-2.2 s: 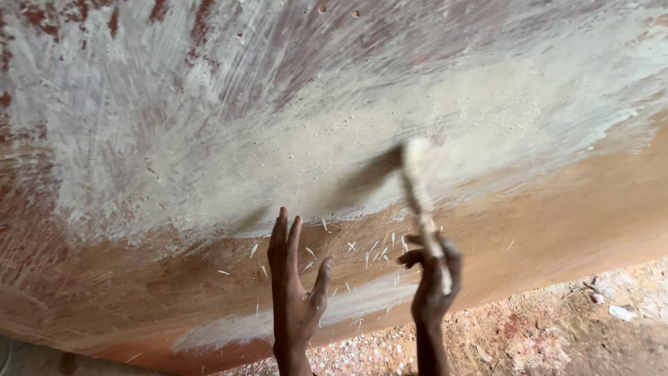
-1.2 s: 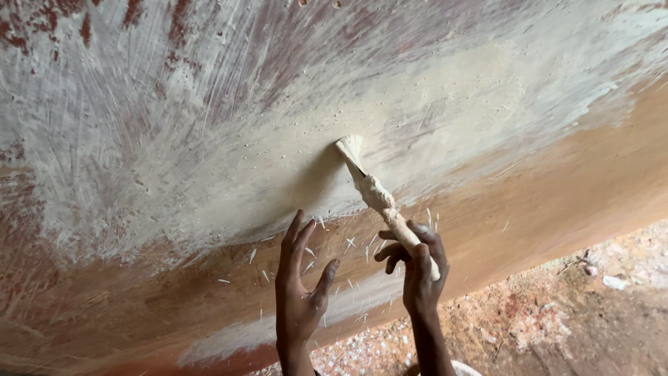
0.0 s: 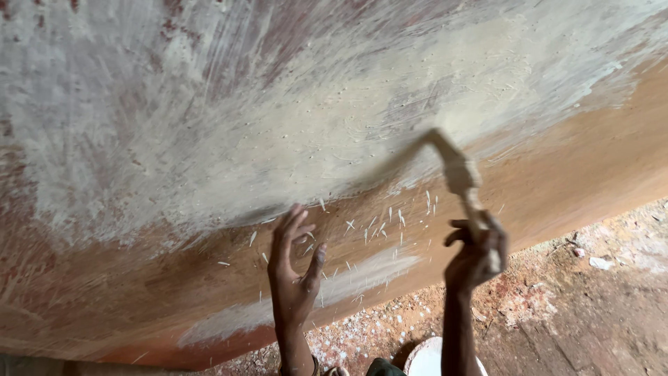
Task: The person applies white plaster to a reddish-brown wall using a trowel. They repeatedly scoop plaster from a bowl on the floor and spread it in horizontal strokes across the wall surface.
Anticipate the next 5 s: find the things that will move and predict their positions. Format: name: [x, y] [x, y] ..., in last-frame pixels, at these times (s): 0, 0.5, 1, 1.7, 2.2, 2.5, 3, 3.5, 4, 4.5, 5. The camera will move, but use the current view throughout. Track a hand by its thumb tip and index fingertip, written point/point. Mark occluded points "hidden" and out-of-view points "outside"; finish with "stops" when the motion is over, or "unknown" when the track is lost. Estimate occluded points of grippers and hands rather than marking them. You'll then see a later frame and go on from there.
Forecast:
plaster-coated paintbrush: [464, 188] [377, 205] [495, 165] [484, 163] [363, 210] [461, 176] [360, 215] [485, 183] [350, 221] [459, 182] [418, 184]
left hand: [324, 245]/[303, 213] [333, 246]/[291, 203] [322, 248]/[270, 203] [321, 240]/[295, 202] [318, 237]/[295, 202] [321, 238]/[302, 203] [304, 240]/[279, 205] [284, 238]/[250, 212] [282, 239]/[265, 222] [306, 238]/[295, 222] [291, 242]/[289, 228]
right hand: [491, 230]/[482, 213] [400, 256]/[397, 233] [502, 217]/[502, 194] [503, 209]/[501, 185] [396, 251]/[390, 225] [479, 216]/[476, 193] [386, 262]/[381, 238] [490, 226]/[491, 205] [374, 259]/[365, 251] [471, 231]/[468, 208] [434, 223]/[425, 209]

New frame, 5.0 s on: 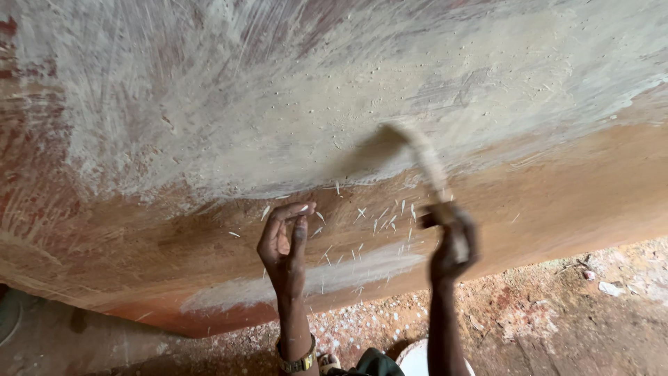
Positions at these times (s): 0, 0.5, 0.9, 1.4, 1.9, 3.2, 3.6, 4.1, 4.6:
plaster-coated paintbrush: [436, 181] [400, 183] [493, 163] [379, 196] [505, 174] [218, 233] [275, 205] [245, 217] [337, 181]
left hand: [304, 221]/[303, 208] [310, 219]/[314, 209] [311, 221]/[315, 209] [302, 224]/[289, 193] [298, 229]/[294, 207] [112, 263]/[122, 242] [113, 255]/[104, 219] [108, 258]/[95, 211] [98, 259]/[79, 213]
right hand: [448, 221]/[440, 206] [416, 236]/[412, 219] [512, 214]/[511, 194] [402, 243]/[395, 226] [498, 224]/[496, 206] [239, 279]/[232, 269] [289, 239]/[277, 236] [257, 267]/[253, 255] [341, 236]/[339, 221]

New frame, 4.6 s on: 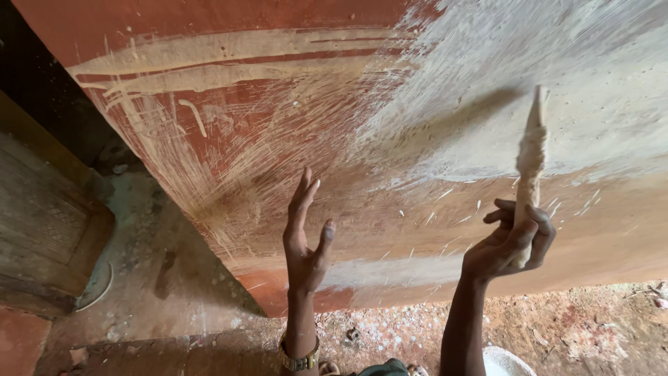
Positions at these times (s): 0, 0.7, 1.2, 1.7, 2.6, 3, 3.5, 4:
plaster-coated paintbrush: [530, 172] [547, 160] [485, 176] [415, 188] [527, 165] [586, 161] [577, 167] [489, 187]
left hand: [333, 221]/[315, 180] [332, 215]/[310, 176] [353, 220]/[331, 180] [379, 194]/[342, 159] [434, 194]/[374, 153] [442, 190]/[384, 155] [445, 185]/[396, 152] [441, 184]/[396, 157]
right hand: [533, 223]/[525, 210] [544, 209]/[535, 197] [498, 219]/[488, 210] [441, 233]/[443, 221] [544, 219]/[544, 203] [590, 219]/[580, 196] [618, 214]/[598, 200] [529, 237]/[508, 226]

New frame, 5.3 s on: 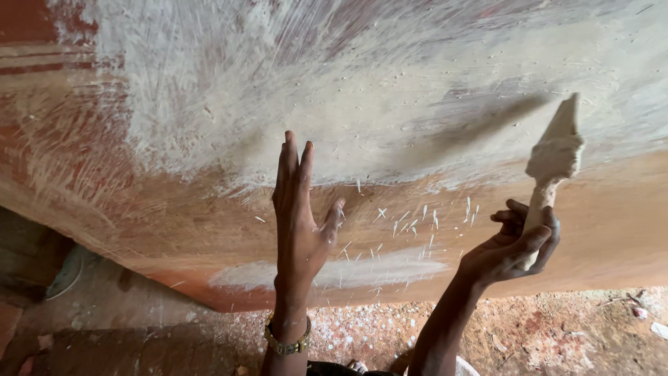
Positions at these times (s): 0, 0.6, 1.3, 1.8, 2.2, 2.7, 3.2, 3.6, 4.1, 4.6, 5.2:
plaster-coated paintbrush: [549, 175] [526, 172] [514, 174] [452, 175] [527, 162] [560, 156] [455, 189] [576, 178] [588, 165] [477, 171] [458, 183]
left hand: [341, 196]/[305, 147] [367, 200]/[339, 154] [365, 208]/[339, 159] [373, 201]/[350, 153] [374, 199]/[350, 148] [374, 183]/[350, 126] [374, 173]/[346, 123] [373, 179]/[351, 127] [369, 182]/[350, 125] [375, 179]/[358, 124] [375, 182]/[358, 126]
right hand: [543, 230]/[537, 206] [535, 227]/[524, 206] [537, 228]/[522, 212] [474, 212]/[456, 200] [546, 218]/[529, 200] [571, 211]/[557, 197] [481, 236]/[471, 226] [580, 236]/[564, 219] [588, 218]/[574, 205] [506, 220]/[489, 211] [488, 229]/[471, 221]

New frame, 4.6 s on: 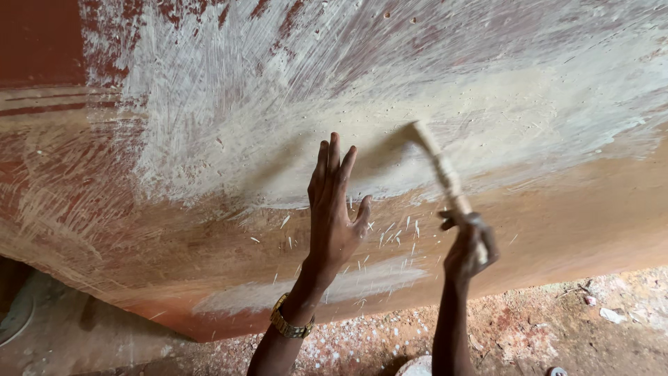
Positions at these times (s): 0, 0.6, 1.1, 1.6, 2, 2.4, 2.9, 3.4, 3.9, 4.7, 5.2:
plaster-coated paintbrush: [451, 185] [435, 196] [481, 174] [524, 173] [434, 194] [529, 172] [530, 181] [410, 176] [595, 120] [617, 155] [431, 140]
left hand: [365, 196]/[351, 149] [366, 199]/[351, 151] [365, 200]/[351, 151] [356, 200]/[336, 151] [359, 200]/[342, 151] [354, 203]/[337, 149] [347, 192]/[343, 159] [358, 176]/[362, 153] [341, 174]/[337, 142] [336, 164]/[322, 117] [338, 159]/[326, 124]
right hand: [478, 226]/[463, 219] [464, 235]/[448, 229] [498, 214]/[482, 209] [535, 219]/[524, 207] [461, 234]/[449, 225] [543, 220]/[530, 207] [545, 223]/[532, 209] [423, 216]/[418, 211] [575, 162]/[577, 149] [614, 152]/[616, 139] [451, 189]/[450, 184]

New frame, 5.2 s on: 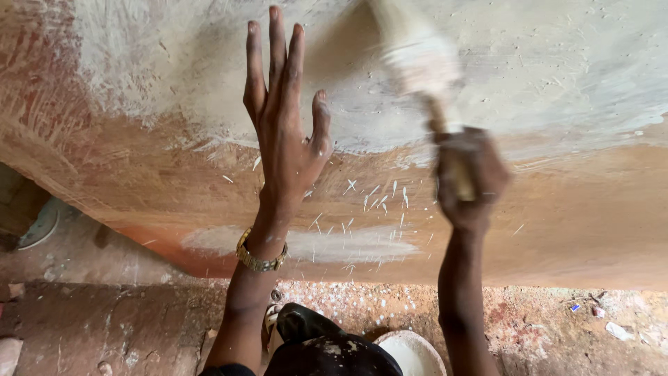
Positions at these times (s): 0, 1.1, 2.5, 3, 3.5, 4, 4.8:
plaster-coated paintbrush: [428, 86] [388, 146] [480, 140] [478, 151] [352, 156] [470, 161] [464, 163]
left hand: [312, 93]/[294, 41] [326, 152]/[296, 114] [354, 125]/[333, 57] [322, 142]/[297, 99] [324, 154]/[283, 108] [315, 160]/[282, 117] [320, 162]/[297, 121]
right hand: [442, 148]/[442, 143] [406, 199]/[394, 194] [471, 185]/[465, 177] [472, 204]/[468, 195] [374, 199]/[368, 192] [463, 209]/[453, 201] [467, 205]/[461, 195]

